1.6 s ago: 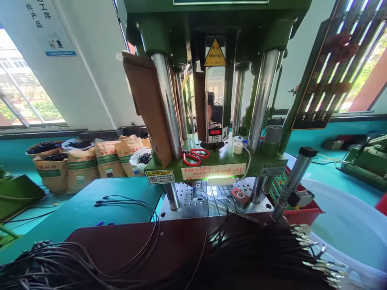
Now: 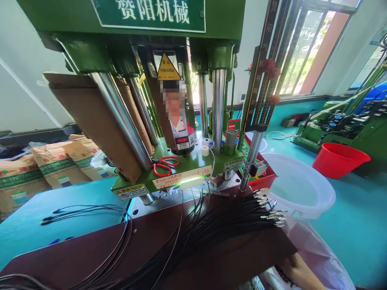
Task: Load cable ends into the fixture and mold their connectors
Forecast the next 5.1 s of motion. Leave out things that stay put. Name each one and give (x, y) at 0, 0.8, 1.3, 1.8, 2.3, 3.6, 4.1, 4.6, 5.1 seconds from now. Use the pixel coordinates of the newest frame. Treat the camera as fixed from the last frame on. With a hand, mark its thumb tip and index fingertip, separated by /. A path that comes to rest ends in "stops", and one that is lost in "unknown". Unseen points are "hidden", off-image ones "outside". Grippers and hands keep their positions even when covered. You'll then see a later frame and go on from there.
bunch of black cables with bare metal plugs: hidden hidden (227, 193) (249, 208) (258, 222) (243, 251) (256, 246) (286, 221) (286, 236)

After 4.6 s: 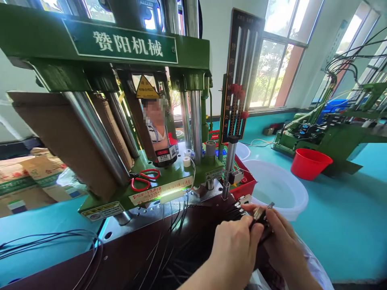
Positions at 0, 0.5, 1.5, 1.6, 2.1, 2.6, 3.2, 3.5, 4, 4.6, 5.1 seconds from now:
bunch of black cables with bare metal plugs: (254, 224) (257, 239) (199, 241) (202, 242) (217, 248) (214, 246) (216, 245) (208, 248) stops
slotted metal fixture bar: (197, 205) (197, 205) (203, 209) (208, 213) (224, 221) (223, 220) (218, 221) (223, 218) (220, 225) stops
left hand: (258, 225)/(259, 231) (268, 242)/(265, 252) (207, 227)/(208, 237) (210, 228)/(211, 237) (231, 236)/(226, 248) (219, 229)/(219, 237) (229, 234)/(220, 242) (209, 223)/(211, 233) (220, 230)/(215, 240) (219, 234)/(215, 244) (206, 224)/(210, 238)
right hand: (265, 210)/(254, 211) (264, 206)/(246, 196) (215, 216)/(212, 217) (225, 225)/(219, 224) (234, 229)/(227, 221) (233, 232)/(227, 222) (230, 236)/(223, 227) (234, 232)/(228, 223) (233, 235)/(225, 226) (231, 239)/(223, 228) (233, 235)/(225, 226)

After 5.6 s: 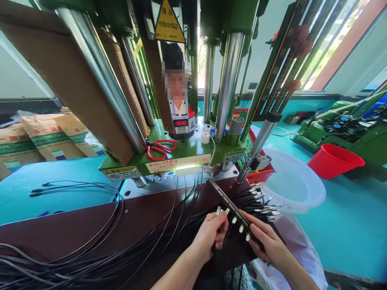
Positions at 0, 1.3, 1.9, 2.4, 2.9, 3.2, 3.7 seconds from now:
bunch of black cables with bare metal plugs: (226, 231) (222, 230) (223, 229) (224, 229) (223, 229) (220, 223) (221, 221)
left hand: (228, 210)/(225, 227) (213, 204)/(211, 213) (221, 209)/(212, 218) (204, 210)/(209, 214) (136, 223)/(138, 226) (216, 201)/(212, 208) (214, 199)/(210, 207)

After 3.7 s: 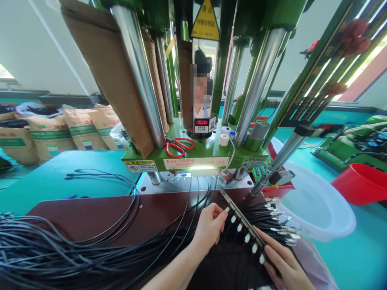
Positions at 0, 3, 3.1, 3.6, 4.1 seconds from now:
bunch of black cables with bare metal plugs: (233, 235) (225, 214) stops
slotted metal fixture bar: (243, 220) (222, 201) stops
bunch of black cables with molded connectors: (203, 200) (204, 185) (202, 185) (203, 183) (208, 201)
left hand: (228, 210)/(223, 218) (205, 172)/(207, 170) (203, 170)/(206, 170) (200, 167)/(204, 167) (215, 184)/(216, 193)
right hand: (262, 245)/(253, 229) (241, 196)/(238, 193) (220, 166)/(220, 165) unknown

